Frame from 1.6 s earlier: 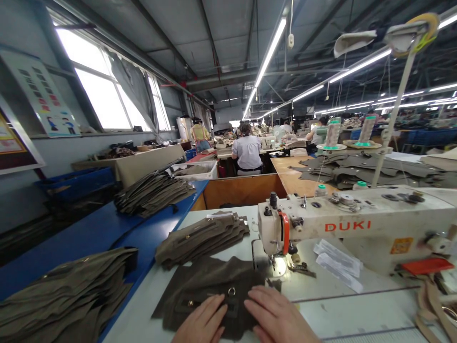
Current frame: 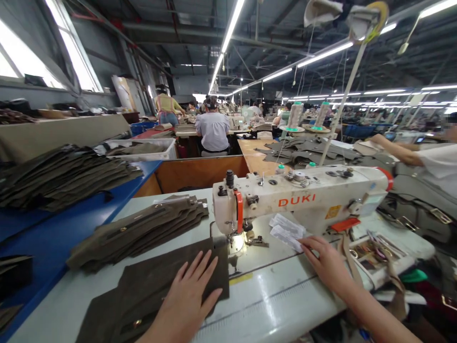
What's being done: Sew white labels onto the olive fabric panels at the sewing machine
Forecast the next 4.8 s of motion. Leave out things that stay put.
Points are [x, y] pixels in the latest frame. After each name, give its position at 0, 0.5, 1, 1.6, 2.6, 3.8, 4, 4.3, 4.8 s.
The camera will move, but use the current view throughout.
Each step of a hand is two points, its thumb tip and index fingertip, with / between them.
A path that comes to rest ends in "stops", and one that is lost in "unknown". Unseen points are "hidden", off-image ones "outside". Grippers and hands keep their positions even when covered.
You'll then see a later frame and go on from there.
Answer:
olive fabric panel: [157, 295] [162, 285] [163, 283] [151, 309] [152, 302] [163, 291] [169, 284] [172, 277] [172, 276]
white label: [287, 239] [286, 235] [286, 232] [229, 278] [211, 266] [212, 262] [214, 256] [216, 251] [215, 251]
left hand: [218, 288]/[219, 259] [218, 289]/[218, 259] [217, 289]/[217, 259] [223, 286]/[234, 276] [221, 273]/[225, 279] [223, 276]/[231, 259] [226, 269]/[234, 254] [228, 265]/[235, 250] [229, 263]/[235, 250]
right hand: [302, 246]/[295, 245] [299, 245]/[295, 248] [298, 240]/[295, 246] [239, 278]/[237, 286] [230, 336]/[218, 302] [236, 263]/[232, 264] [237, 257]/[234, 260] stops

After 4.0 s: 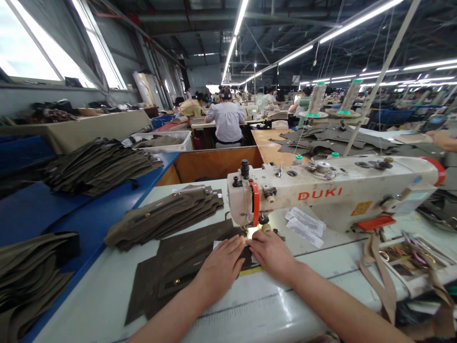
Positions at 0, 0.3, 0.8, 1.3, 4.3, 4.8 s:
olive fabric panel: [187, 268] [189, 261] [189, 260] [192, 257] [156, 211] [156, 211]
olive fabric panel: [27, 255] [27, 255] [27, 255] [27, 255] outside [165, 298]
left hand: [240, 258]/[247, 244] [242, 254]/[249, 240] [243, 252]/[249, 240] [242, 248]/[248, 237] [15, 243]/[36, 237] [224, 302]/[224, 291]
right hand: [251, 247]/[248, 249] [250, 245]/[249, 249] [251, 244]/[249, 247] [251, 244]/[249, 248] [250, 265]/[245, 269] [248, 282]/[234, 278]

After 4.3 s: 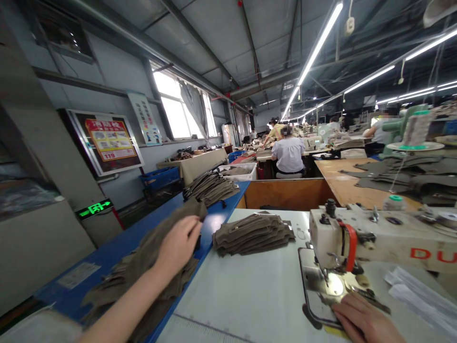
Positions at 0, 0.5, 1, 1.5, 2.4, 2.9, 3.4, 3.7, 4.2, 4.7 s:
olive fabric panel: [161, 246] [255, 305] [259, 294] [266, 284] [264, 282] [264, 283] [264, 284] [266, 291] stops
white label: hidden hidden hidden [417, 295] [412, 292] [418, 293] [424, 294] [392, 331] [316, 293] [323, 292]
left hand: [200, 227]/[202, 226] [311, 342]/[309, 331] [315, 319]/[314, 288] [317, 320]/[319, 287] [316, 319]/[319, 287] [317, 317]/[317, 287] [316, 317]/[317, 287] [334, 319]/[349, 297] [298, 287]/[308, 293] [318, 298]/[321, 308]
right hand: [339, 314]/[333, 316] [340, 334]/[321, 319] [381, 324]/[366, 319] [444, 315]/[440, 326] [443, 316]/[431, 320] [445, 307]/[435, 313] [448, 305]/[446, 315] [392, 322]/[386, 328] outside/[322, 323] outside/[322, 325]

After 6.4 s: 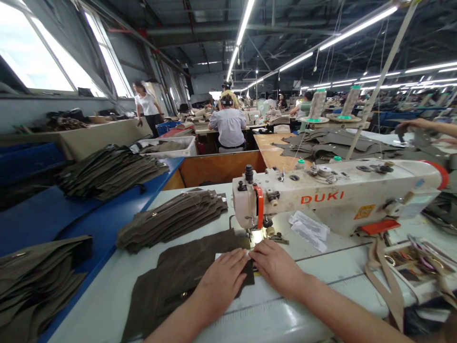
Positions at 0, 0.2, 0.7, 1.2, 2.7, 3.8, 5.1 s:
olive fabric panel: [186, 279] [191, 271] [194, 265] [195, 263] [140, 206] [165, 214] [165, 214]
olive fabric panel: [37, 259] [37, 259] [37, 259] [37, 259] [37, 259] outside [158, 307]
white label: [231, 254] [232, 248] [234, 243] [234, 242] [187, 192] stops
left hand: [242, 271]/[250, 256] [244, 262]/[250, 248] [246, 257]/[253, 245] [245, 255]/[253, 243] [163, 213]/[172, 200] outside/[11, 276] [218, 283]/[224, 282]
right hand: [255, 262]/[249, 260] [255, 253]/[251, 253] [255, 248]/[253, 251] [255, 249]/[252, 250] [253, 276]/[249, 272] [253, 276]/[250, 273] [248, 298]/[238, 297]

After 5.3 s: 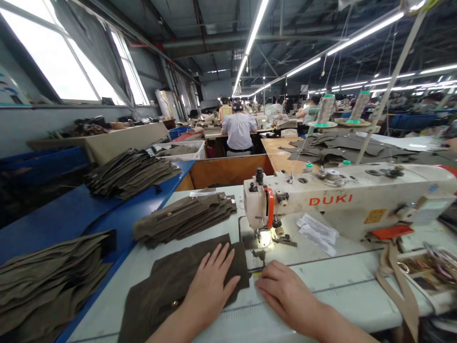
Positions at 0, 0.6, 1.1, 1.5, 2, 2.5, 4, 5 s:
olive fabric panel: [182, 286] [199, 271] [200, 269] [200, 273] [198, 278] [195, 280] [200, 275] [206, 260]
white label: hidden [310, 230] [309, 230] [308, 232] [245, 258] [238, 257] [238, 255] [241, 246]
left hand: [236, 277]/[237, 253] [248, 277]/[249, 250] [247, 273]/[247, 249] [252, 272]/[260, 254] [233, 258]/[243, 261] [247, 262]/[251, 268] [252, 270]/[259, 254] [255, 256]/[261, 245]
right hand: [260, 289]/[254, 292] [322, 243]/[319, 247] [322, 239]/[318, 244] [316, 239]/[315, 244] [268, 266]/[260, 265] [262, 312]/[250, 286] [262, 258]/[259, 258] [264, 249]/[261, 250]

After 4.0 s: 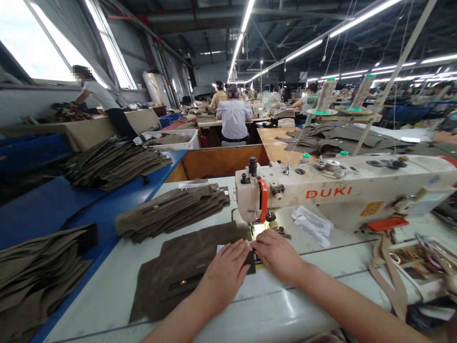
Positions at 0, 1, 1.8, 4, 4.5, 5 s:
olive fabric panel: [189, 270] [196, 255] [195, 256] [178, 207] stops
olive fabric panel: [37, 252] [37, 252] [37, 252] outside outside outside
white label: [231, 248] [235, 238] [231, 234] [194, 190] stops
left hand: [245, 263]/[252, 248] [248, 249]/[255, 237] [243, 253]/[250, 237] [37, 249]/[35, 244] outside outside
right hand: [255, 251]/[252, 251] [257, 242]/[255, 243] [259, 244]/[256, 246] unknown

